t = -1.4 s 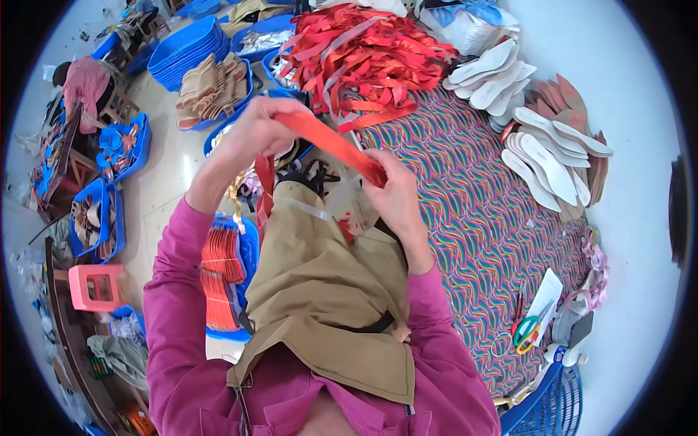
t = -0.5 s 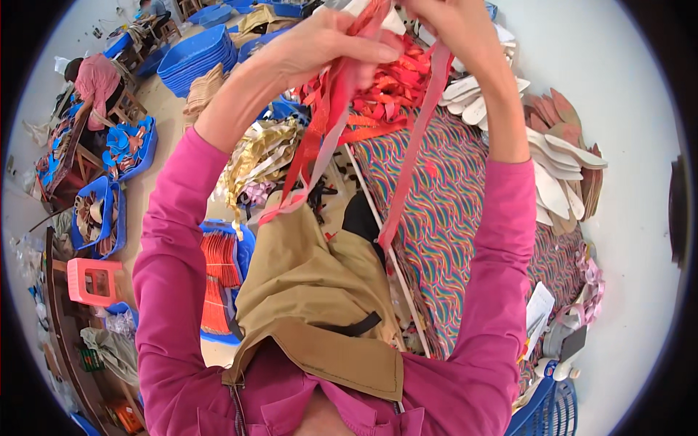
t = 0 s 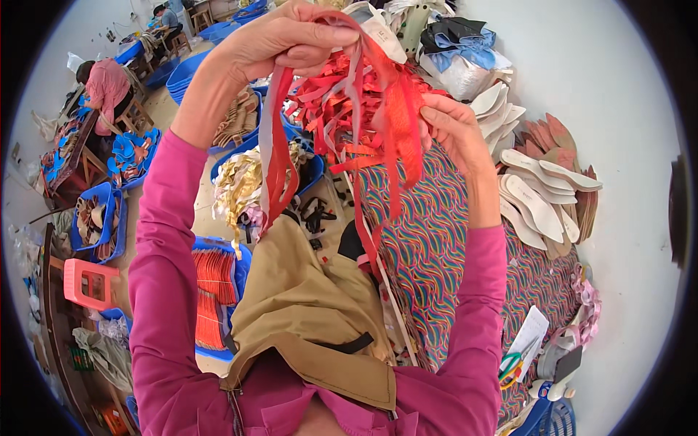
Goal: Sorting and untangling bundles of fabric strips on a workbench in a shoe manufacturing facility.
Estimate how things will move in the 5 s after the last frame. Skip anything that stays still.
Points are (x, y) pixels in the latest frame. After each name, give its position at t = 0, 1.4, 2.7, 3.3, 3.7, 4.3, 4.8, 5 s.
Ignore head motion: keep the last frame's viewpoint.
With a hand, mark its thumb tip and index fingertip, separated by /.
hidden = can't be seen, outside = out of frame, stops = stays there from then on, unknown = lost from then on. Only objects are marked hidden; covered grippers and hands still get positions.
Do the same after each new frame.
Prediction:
small bunch of red fabric strips: (365, 65) (414, 88) hidden (591, 324) (562, 319) (556, 304) (565, 317) (560, 311)
bundle of pink glitter strips: (586, 308) (586, 308) (586, 308) (586, 308) (586, 308) (588, 311) (623, 384) hidden
left hand: (354, 33)/(359, 42) (466, 57)/(469, 67) (653, 192)/(658, 201) (591, 289)/(593, 286) (562, 294)/(563, 294) (553, 296)/(554, 295) (552, 293)/(553, 291) (550, 285)/(552, 283)
right hand: (427, 108)/(413, 96) (494, 90)/(486, 85) unknown

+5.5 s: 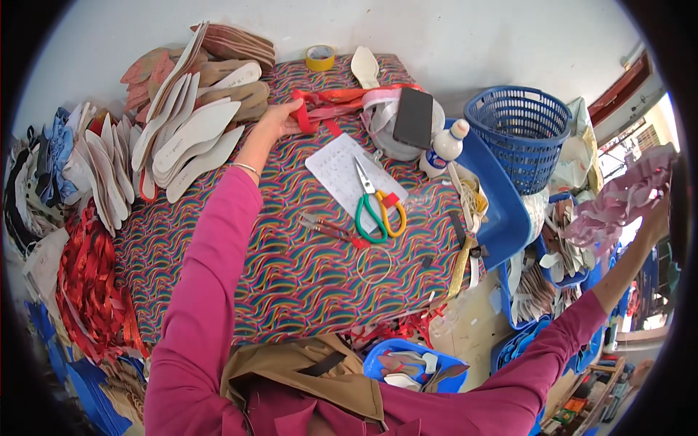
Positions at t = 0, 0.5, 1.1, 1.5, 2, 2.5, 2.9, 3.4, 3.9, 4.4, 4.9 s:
small bunch of red fabric strips: (340, 102) (324, 110) stops
bundle of pink glitter strips: (624, 198) (427, 291) (220, 430) outside outside (196, 426) (219, 400) (226, 345) (244, 350) (241, 355) (236, 354)
small yellow rubber band: hidden hidden (169, 303) (179, 355) (197, 335) (222, 293) (248, 287) (292, 260) (331, 236) stops
green and yellow handled scissors: (374, 204) (374, 204) (374, 204) (374, 204) (374, 204) (374, 204) (374, 204) (374, 204) (380, 197) (392, 194) (400, 190)
left hand: (293, 100)/(293, 98) (307, 184)/(328, 161) (196, 362)/(173, 285) (201, 387)/(176, 341) (214, 348)/(211, 327) (238, 326)/(237, 318) (245, 359)/(249, 351) (157, 313)/(157, 293) (183, 300)/(187, 286) stops
right hand: (662, 202)/(655, 186) (433, 238)/(426, 205) (247, 362)/(229, 359) (192, 383)/(175, 388) (217, 355)/(204, 348) (215, 293)/(204, 282) (246, 287)/(238, 284) (339, 268)/(329, 259) (394, 217)/(391, 197) (415, 209)/(407, 190) (419, 212)/(415, 191)

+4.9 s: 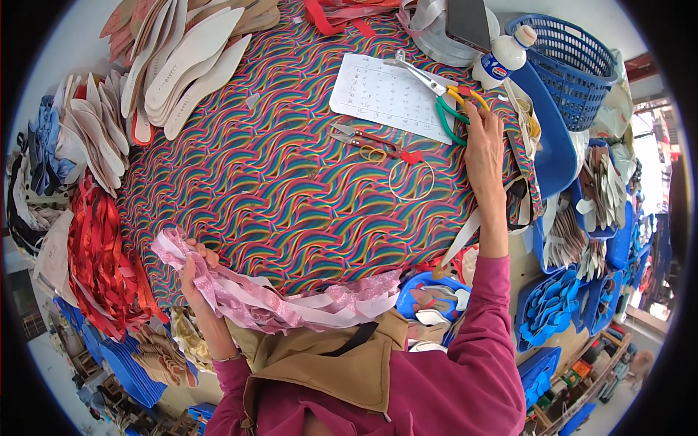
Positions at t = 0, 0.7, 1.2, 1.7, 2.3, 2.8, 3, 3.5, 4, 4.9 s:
bundle of pink glitter strips: (262, 305) (262, 305) (262, 304) (262, 305) (295, 304) (325, 300) (326, 297) (292, 274) (289, 276) (300, 284)
left hand: (190, 259)/(193, 240) (188, 261)/(191, 241) (186, 262)/(189, 243) (186, 262)/(189, 243) (271, 269)/(268, 242) (331, 270)/(318, 240) (328, 271)/(316, 237) (295, 259)/(294, 227) (286, 257)/(292, 225) (280, 252)/(285, 223)
right hand: (473, 128)/(467, 103) (478, 129)/(476, 105) (483, 131)/(480, 107) (479, 131)/(476, 107) (463, 151)/(458, 131) (312, 273)/(312, 222) (319, 270)/(312, 225) (361, 371)/(338, 385) outside (427, 145)/(420, 129)

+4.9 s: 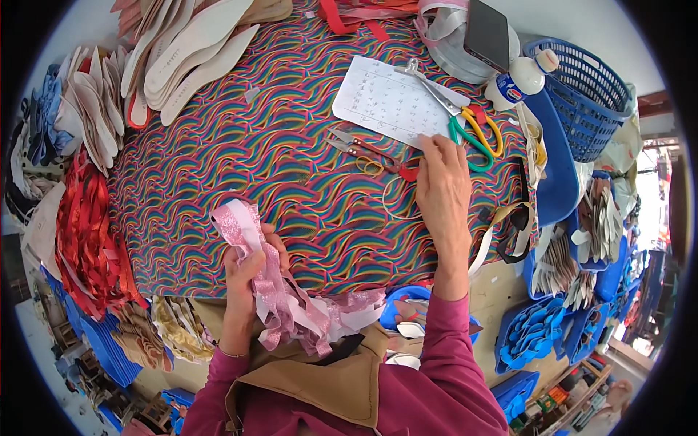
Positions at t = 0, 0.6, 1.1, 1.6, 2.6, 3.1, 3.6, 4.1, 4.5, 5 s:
bundle of pink glitter strips: (278, 292) (282, 295) (283, 295) (280, 294) (282, 294) (279, 295) (279, 293) (282, 294) (291, 293) (295, 319)
left hand: (260, 257)/(269, 227) (257, 259)/(265, 228) (255, 259)/(263, 228) (253, 258)/(263, 228) (253, 258)/(263, 227) (254, 259)/(263, 228) (256, 259)/(264, 228) (254, 255)/(265, 225) (285, 268)/(286, 224) (283, 320)/(305, 246)
right hand: (427, 162)/(421, 144) (427, 168)/(420, 143) (427, 169)/(419, 143) (429, 169)/(419, 140) (424, 162)/(415, 131) (424, 159)/(411, 128) (424, 159)/(411, 129) (426, 160)/(416, 133) (350, 233)/(337, 206) (309, 289)/(289, 254)

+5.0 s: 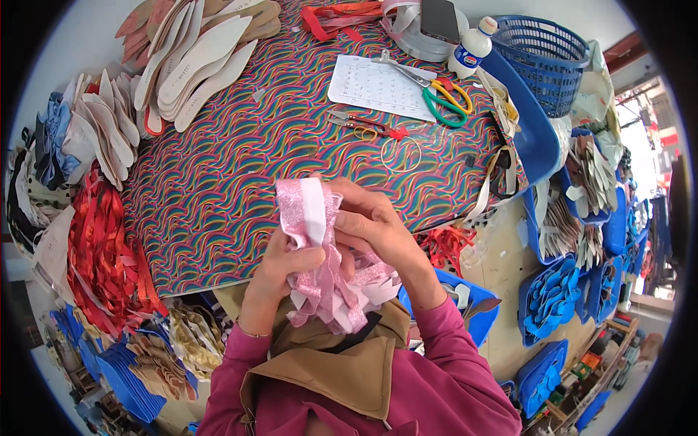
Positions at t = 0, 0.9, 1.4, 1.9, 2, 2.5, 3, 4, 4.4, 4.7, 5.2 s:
bundle of pink glitter strips: (325, 259) (336, 261) (318, 268) (300, 275) (302, 276) (304, 281) (307, 267) (310, 275) (347, 254) (393, 247) (294, 291)
left hand: (314, 258)/(324, 196) (323, 248)/(302, 196) (285, 247)/(281, 210) (246, 251)/(245, 216) (243, 255)/(239, 217) (265, 247)/(249, 221) (276, 250)/(262, 231) (251, 251)/(260, 212) (286, 301)/(303, 229) (309, 328)/(333, 246) (264, 346)/(304, 301)
right hand: (334, 224)/(314, 197) (335, 217)/(316, 194) (321, 241)/(301, 201) (320, 252)/(299, 220) (328, 240)/(312, 207) (297, 253)/(297, 236) (319, 211)/(312, 195) (351, 222)/(331, 189) (423, 163)/(420, 142) (467, 145)/(458, 126) (407, 217)/(391, 208)

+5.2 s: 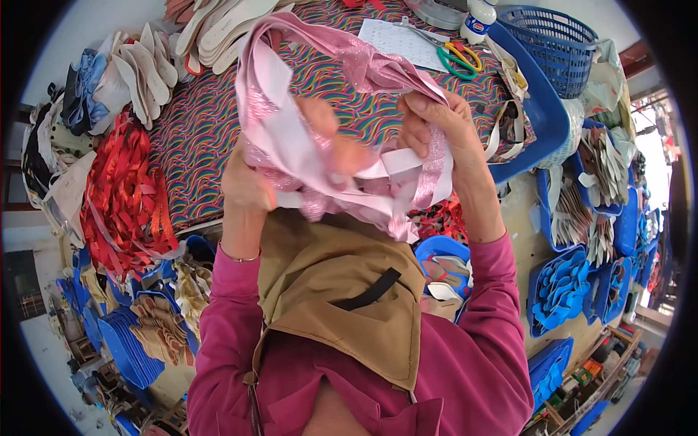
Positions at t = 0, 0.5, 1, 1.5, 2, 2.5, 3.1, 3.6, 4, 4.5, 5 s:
bundle of pink glitter strips: (316, 153) (321, 151) (344, 149) (431, 191) (424, 181) (377, 161) (348, 157) (308, 148) (322, 151) (340, 160) (352, 142)
left hand: (277, 203)/(326, 147) (248, 183)/(289, 128) (300, 149)/(322, 114) (327, 168)/(342, 149) (360, 188)/(372, 182) (336, 168)/(381, 117) (301, 154)/(330, 153) (169, 123)/(187, 95) (302, 148)/(337, 118) (261, 195)/(317, 137) (242, 155)/(280, 94)
right hand: (419, 107)/(406, 99) (426, 84)/(417, 68) (378, 175)/(379, 181) (516, 214)/(520, 211) (550, 186)/(548, 181) (432, 195)/(424, 176) (407, 179)/(400, 166) (534, 194)/(532, 189) (389, 167)/(383, 159) (462, 120)/(462, 114) (481, 118)/(484, 103)

